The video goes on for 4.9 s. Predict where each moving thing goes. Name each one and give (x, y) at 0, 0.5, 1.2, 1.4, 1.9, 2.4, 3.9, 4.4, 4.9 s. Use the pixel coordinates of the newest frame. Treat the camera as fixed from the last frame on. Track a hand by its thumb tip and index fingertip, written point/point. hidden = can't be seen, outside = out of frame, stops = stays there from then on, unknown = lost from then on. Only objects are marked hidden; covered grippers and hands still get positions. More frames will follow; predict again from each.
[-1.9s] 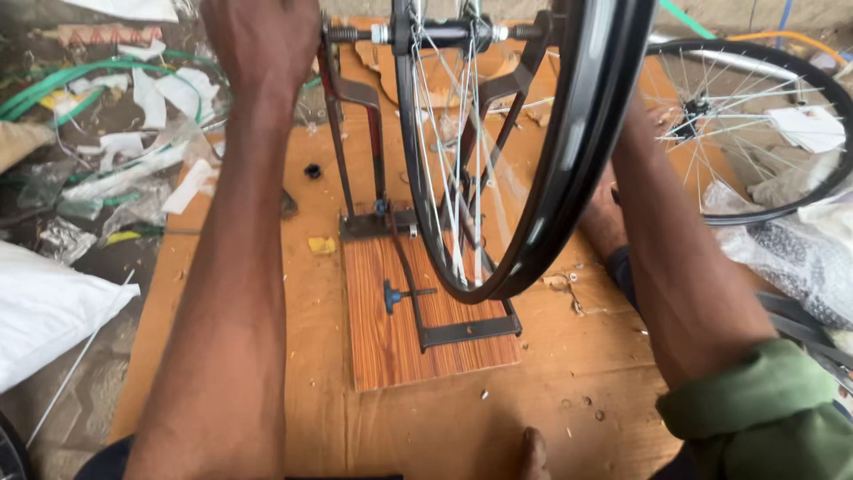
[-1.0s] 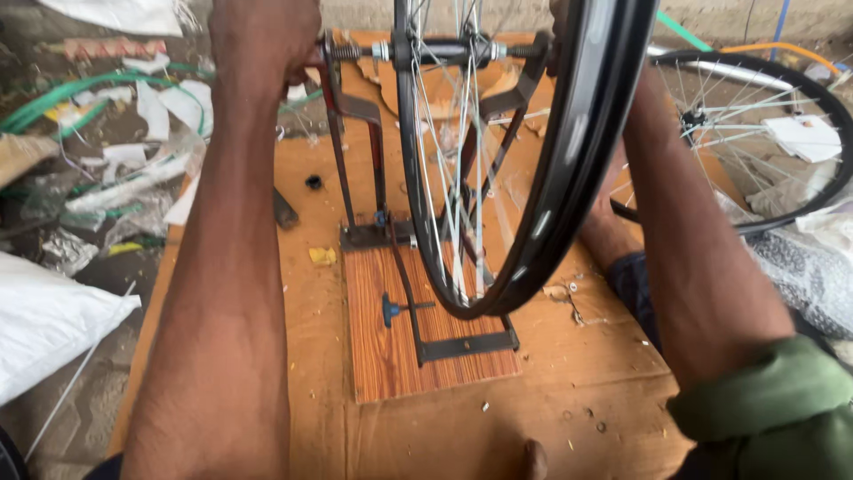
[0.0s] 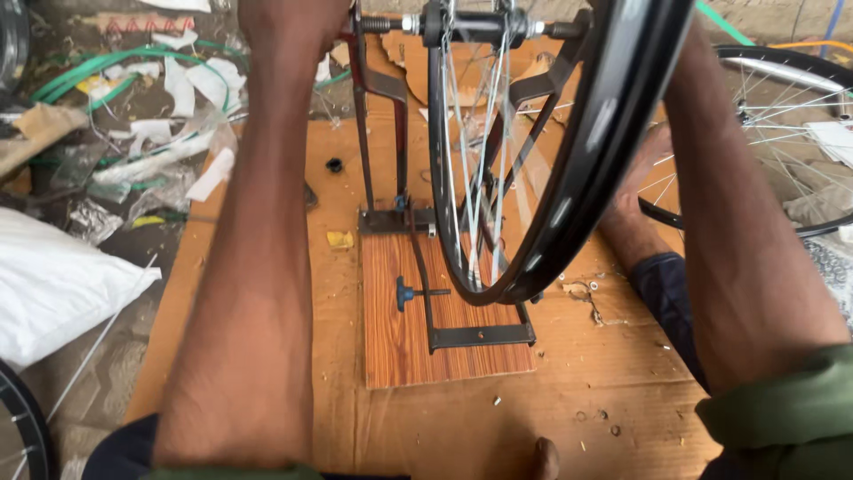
right hand: (599, 10)/(602, 14) (599, 24)/(604, 30) (564, 54)/(571, 59) outside/(597, 7) outside/(599, 6) (580, 6)/(587, 16) (576, 44)/(586, 47) (578, 39)/(578, 33) (601, 18)/(591, 22)

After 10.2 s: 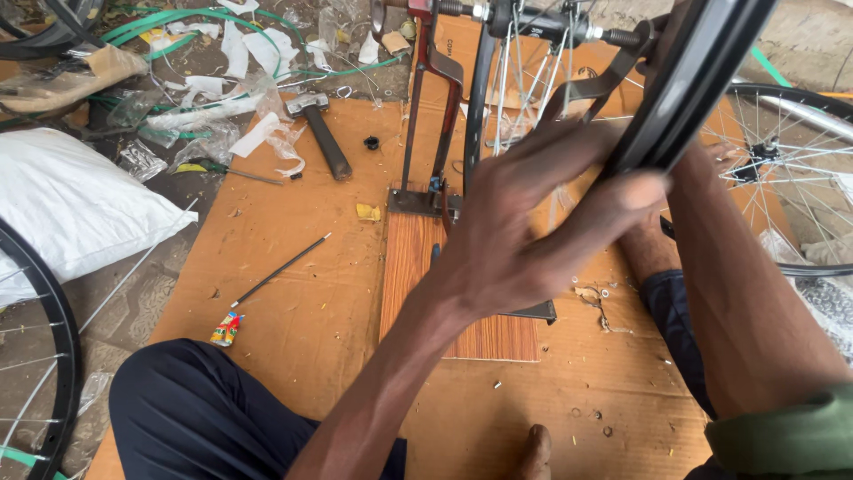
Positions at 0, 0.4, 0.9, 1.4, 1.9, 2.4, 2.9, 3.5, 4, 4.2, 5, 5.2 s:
black spoked bicycle wheel: (602, 80) (603, 84) (592, 85) (564, 74) (533, 76) (523, 78) (534, 83) (548, 73) (545, 81) (545, 74) (563, 69) (554, 71)
round silver spoke wrench: hidden hidden hidden (751, 21) (583, 238) (582, 246) (589, 239) hidden hidden hidden hidden hidden
left hand: (640, 199)/(634, 170) (568, 270)/(530, 270) (586, 199)/(554, 150) (602, 215)/(589, 198) (529, 294)/(522, 267) (517, 290)/(510, 282) (532, 298)/(533, 283) (559, 281)/(561, 261) (593, 242)/(592, 197) (590, 240)/(589, 194) (594, 237)/(602, 197) (600, 229)/(596, 175)
right hand: (681, 41)/(664, 48) (684, 45)/(667, 52) (686, 42)/(671, 46) (703, 29)/(723, 17) (571, 259)/(602, 232) (576, 269)/(623, 214) (576, 266)/(600, 211) (640, 144)/(659, 80) outside outside outside/(742, 10) (680, 3)/outside

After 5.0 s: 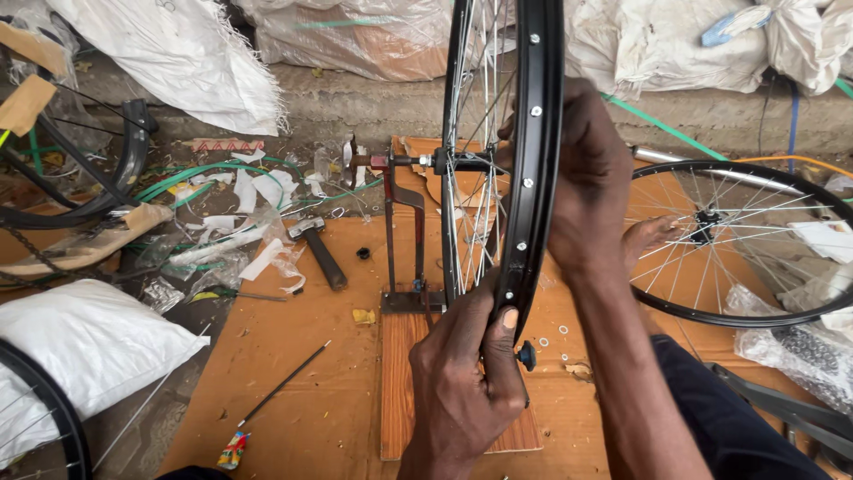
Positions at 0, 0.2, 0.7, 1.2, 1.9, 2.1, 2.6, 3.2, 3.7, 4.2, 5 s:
left hand: (499, 308)/(501, 275) (501, 301)/(493, 259) (498, 308)/(501, 269) (495, 304)/(497, 266) (495, 303)/(492, 268) (501, 302)/(465, 254) (500, 308)/(505, 285) (496, 309)/(502, 285) (497, 302)/(502, 280) (500, 309)/(504, 293) (498, 308)/(505, 285)
right hand: (514, 132)/(549, 142) (514, 139)/(544, 129) (535, 113)/(505, 104) (484, 112)/(543, 128) (497, 150)/(539, 139) (539, 136)/(564, 88) (521, 109)/(509, 97) (518, 138)/(556, 141) (562, 142)/(576, 121) (534, 120)/(532, 108) (495, 117)/(535, 124)

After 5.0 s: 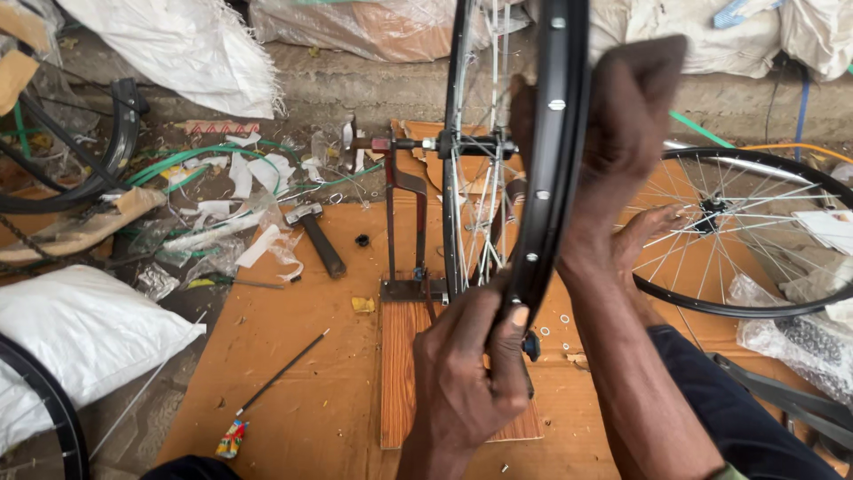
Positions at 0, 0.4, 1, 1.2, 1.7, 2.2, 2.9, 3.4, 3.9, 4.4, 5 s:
left hand: (511, 306)/(518, 280) (517, 299)/(503, 258) (509, 306)/(514, 273) (512, 306)/(513, 275) (508, 305)/(512, 273) (532, 315)/(484, 259) (511, 304)/(515, 279) (519, 294)/(505, 265) (516, 299)/(512, 266) (514, 299)/(514, 269) (514, 303)/(516, 279)
right hand: (510, 100)/(555, 108) (549, 130)/(577, 110) (540, 130)/(527, 107) (504, 138)/(560, 122) (536, 152)/(576, 145) (539, 157)/(562, 117) (506, 119)/(565, 128) (529, 122)/(549, 118) (547, 113)/(509, 107) (495, 112)/(560, 126) (526, 147)/(576, 147)

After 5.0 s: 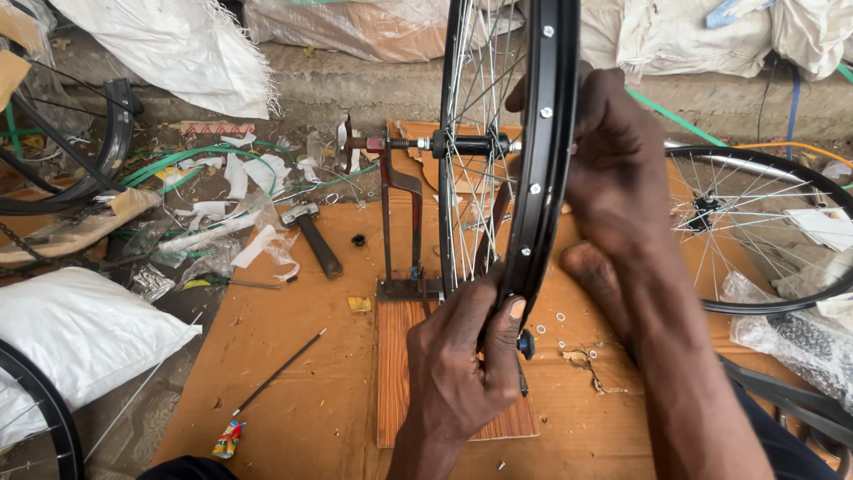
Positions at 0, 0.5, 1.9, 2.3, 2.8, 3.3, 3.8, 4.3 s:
left hand: (509, 298)/(510, 274) (510, 299)/(512, 270) (506, 298)/(508, 270) (502, 302)/(503, 278) (506, 307)/(504, 311) (514, 288)/(499, 283) (511, 295)/(506, 295) (507, 293)/(499, 313)
right hand: (518, 142)/(567, 141) (531, 129)/(528, 98) (497, 155)/(538, 155) (537, 163)/(515, 141) (491, 169)/(529, 146) (515, 139)/(530, 143) (552, 124)/(513, 129) (497, 127)/(551, 152)

